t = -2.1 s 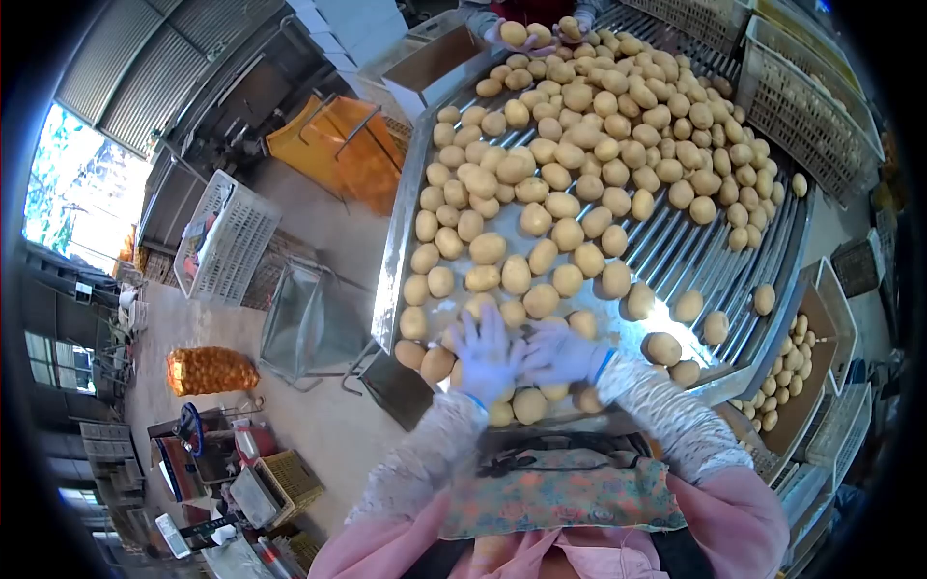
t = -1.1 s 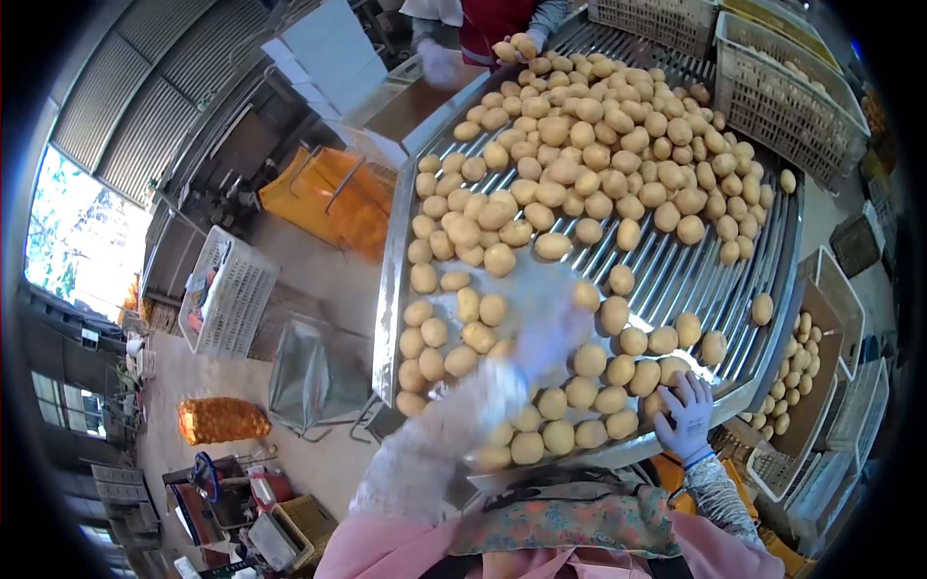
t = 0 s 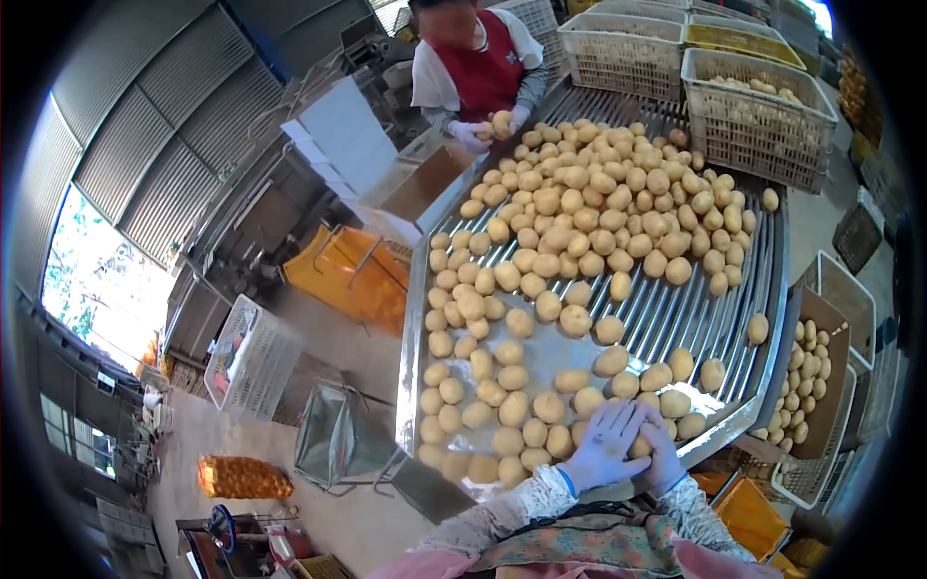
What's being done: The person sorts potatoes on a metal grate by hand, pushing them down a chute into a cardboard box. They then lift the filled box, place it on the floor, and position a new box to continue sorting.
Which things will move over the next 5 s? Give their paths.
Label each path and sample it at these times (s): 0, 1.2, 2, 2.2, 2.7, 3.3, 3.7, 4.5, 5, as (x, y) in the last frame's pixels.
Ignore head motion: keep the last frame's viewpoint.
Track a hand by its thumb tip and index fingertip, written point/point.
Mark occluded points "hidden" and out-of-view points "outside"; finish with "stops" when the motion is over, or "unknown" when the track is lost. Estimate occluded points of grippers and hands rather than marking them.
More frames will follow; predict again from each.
bunch of yellow potatoes: (558, 413) (532, 407) (547, 326) (561, 267) (575, 297) (566, 402) (559, 422) (531, 424) (543, 425)
left hand: (643, 449)/(642, 405) (546, 465)/(534, 431) (514, 300)/(516, 281) (536, 254)/(540, 233) (560, 273)/(550, 262) (561, 468)/(562, 432) (531, 494)/(528, 464) (491, 453)/(476, 426) (516, 447)/(502, 417)
right hand: (646, 426)/(638, 406) (590, 469)/(589, 434) (596, 236)/(592, 222) (579, 205)/(578, 187) (573, 237)/(588, 223) (641, 406)/(643, 381) (654, 437)/(653, 411) (547, 487)/(529, 464) (629, 379)/(634, 347)

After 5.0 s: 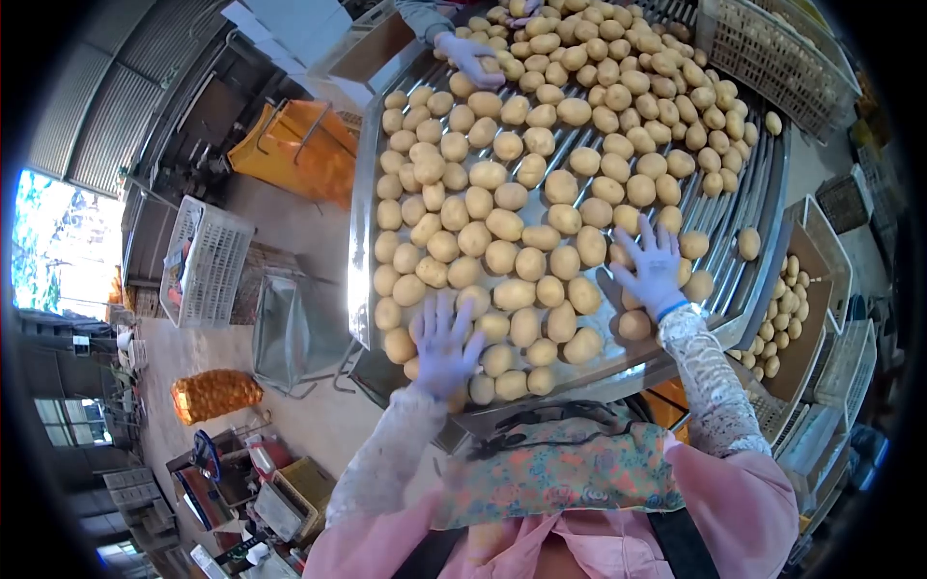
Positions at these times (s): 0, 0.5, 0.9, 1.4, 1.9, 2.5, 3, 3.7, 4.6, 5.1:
bunch of yellow potatoes: (514, 311) (515, 321) (520, 306) (525, 296) (502, 313) (506, 326) (509, 308) (511, 328) (526, 292) (517, 302)
yellow potato: (694, 243) (694, 243) (694, 243) (669, 241) (718, 399) hidden hidden hidden hidden hidden
left hand: (484, 337)/(467, 300) (478, 389)/(465, 353) (517, 321)/(496, 287) (531, 309)/(502, 271) (464, 334)/(443, 301) (482, 382)/(478, 347) (479, 327)/(452, 287) (462, 391)/(443, 352) (521, 279)/(486, 248) (518, 371)/(507, 338)
right hand: (613, 267)/(621, 232) (588, 361)/(575, 324) (536, 384)/(519, 370) (644, 264)/(659, 241) (716, 415)/(715, 382) (587, 368)/(583, 322) (630, 244)/(630, 226) (570, 364)/(562, 326) (610, 248)/(619, 211) (529, 312)/(523, 292)

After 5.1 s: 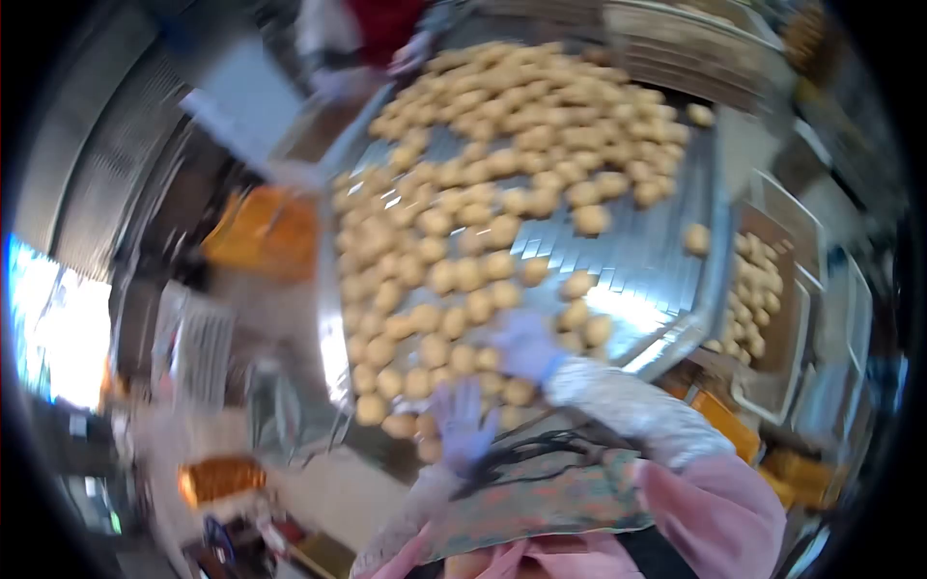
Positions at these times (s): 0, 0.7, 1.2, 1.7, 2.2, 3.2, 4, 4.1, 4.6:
bunch of yellow potatoes: (478, 347) (463, 357) (467, 355) (460, 349) (468, 352) (460, 350) (467, 349) (464, 345) (449, 355)
yellow potato: (500, 336) (696, 396) hidden hidden hidden hidden hidden hidden hidden
left hand: (492, 410)/(474, 382) (431, 370)/(414, 347) (487, 421)/(480, 391) (477, 332)/(487, 313) (480, 380)/(464, 343) (473, 392)/(461, 362) (439, 366)/(412, 345) (457, 387)/(429, 359) (395, 370)/(376, 351)
right hand: (491, 355)/(482, 338) (696, 410)/(690, 386) (528, 407)/(517, 363) (482, 439)/(496, 430) (514, 301)/(503, 292) (503, 303)/(483, 281) (520, 421)/(489, 395) (525, 412)/(491, 389) (469, 439)/(428, 422)

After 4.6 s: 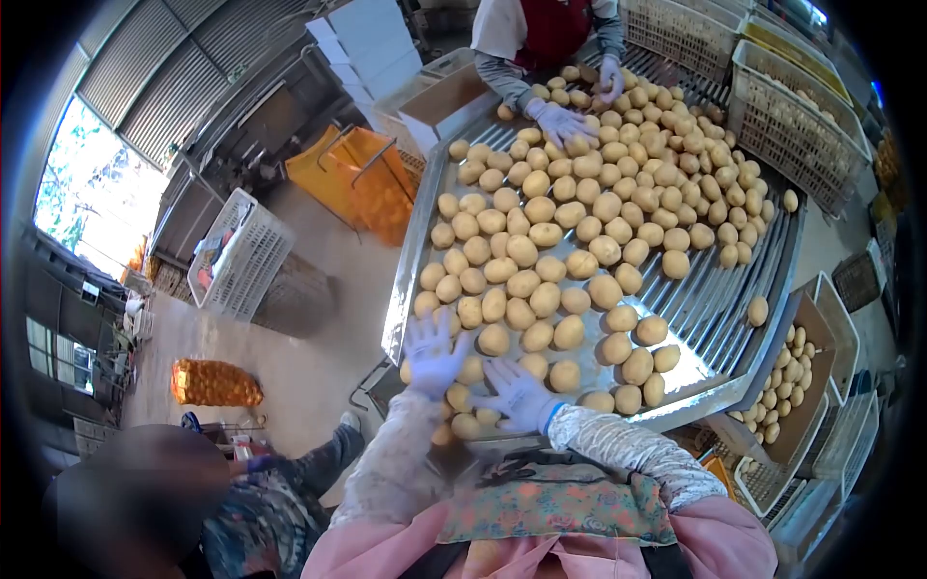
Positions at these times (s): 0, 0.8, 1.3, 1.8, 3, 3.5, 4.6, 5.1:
bunch of yellow potatoes: (514, 340) (530, 350) (542, 346) (568, 339) (559, 340) (542, 337) (541, 350) (538, 345)
brownish potato: hidden hidden hidden hidden hidden (604, 324) (679, 338) (632, 368)
left hand: (458, 338)/(448, 313) (539, 405)/(538, 369) (523, 380)/(525, 350) (556, 362)/(538, 322) (544, 398)/(557, 362) (576, 407)/(583, 369) (545, 395)/(527, 356) (564, 396)/(553, 358)
right hand: (501, 427)/(471, 397) (596, 388)/(585, 347) (523, 427)/(505, 406) (630, 297)/(633, 270) (749, 340)/(763, 319) (605, 331)/(599, 314) (662, 354)/(678, 321) (625, 383)/(633, 354)

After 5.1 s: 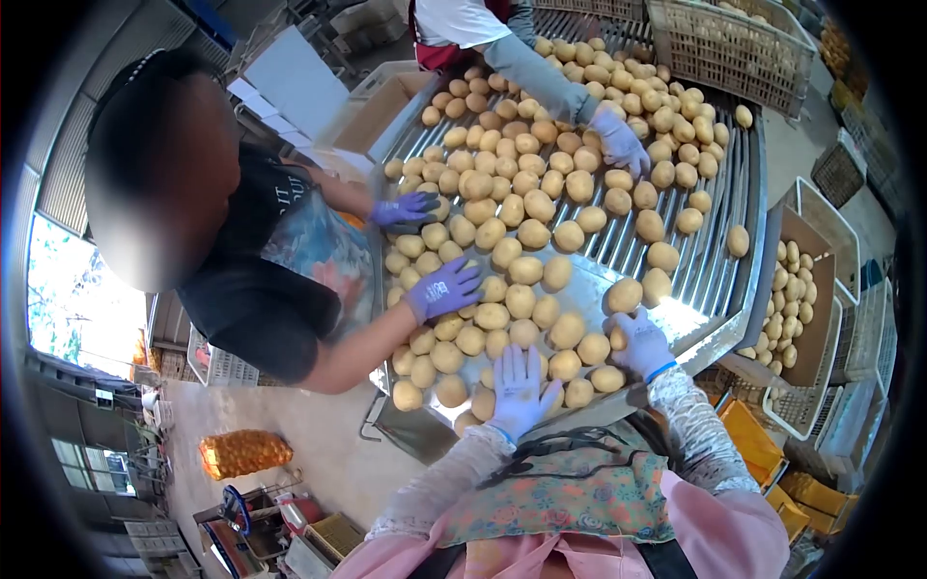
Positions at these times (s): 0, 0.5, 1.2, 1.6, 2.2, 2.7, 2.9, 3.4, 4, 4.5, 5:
bunch of yellow potatoes: (514, 340) (513, 335) (512, 330) (500, 313) (515, 324) (502, 334) (502, 347) (529, 327) (519, 342) (506, 339) (509, 344)
left hand: (555, 384)/(533, 349) (545, 365)/(518, 331) (533, 396)/(512, 358) (520, 356)/(489, 328) (496, 332)/(472, 308) (471, 414)/(454, 388) (481, 393)/(455, 366) (568, 345)/(543, 308) (477, 377)/(458, 353) (487, 323)/(456, 302) (522, 410)/(512, 375)
right hand: (614, 354)/(614, 323) (678, 311)/(689, 268) (559, 230)/(547, 217) (550, 202)/(547, 187) (781, 288)/(803, 280) (523, 420)/(502, 394) (548, 409)/(529, 390) (563, 231)/(564, 197) (507, 435)/(487, 410) (631, 198)/(638, 171) (565, 346)/(553, 308)

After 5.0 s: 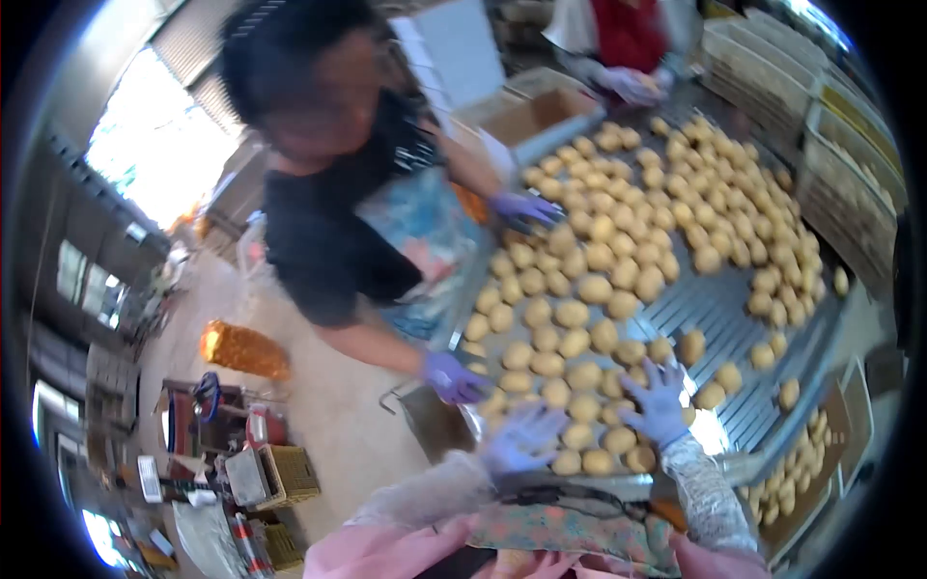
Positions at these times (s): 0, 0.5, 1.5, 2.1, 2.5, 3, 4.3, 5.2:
bunch of yellow potatoes: (572, 391) (590, 387) (589, 374) (625, 375) (706, 259) (751, 248) (597, 386) (570, 382)
yellow potato: (788, 394) (788, 394) (788, 394) (757, 385) hidden hidden hidden hidden
left hand: (551, 453)/(560, 420) (578, 418)/(586, 384) (592, 411)/(592, 374) (602, 374)/(606, 342) (726, 233)/(734, 217) (737, 183)/(736, 176) (547, 449)/(554, 413) (558, 444)/(564, 419)
right hand: (617, 415)/(625, 377) (545, 476)/(534, 460) (628, 428)/(640, 396) (747, 399)/(768, 358) (824, 274)/(824, 267) (808, 219)/(800, 208) (593, 471)/(588, 443) (564, 391)/(579, 370)

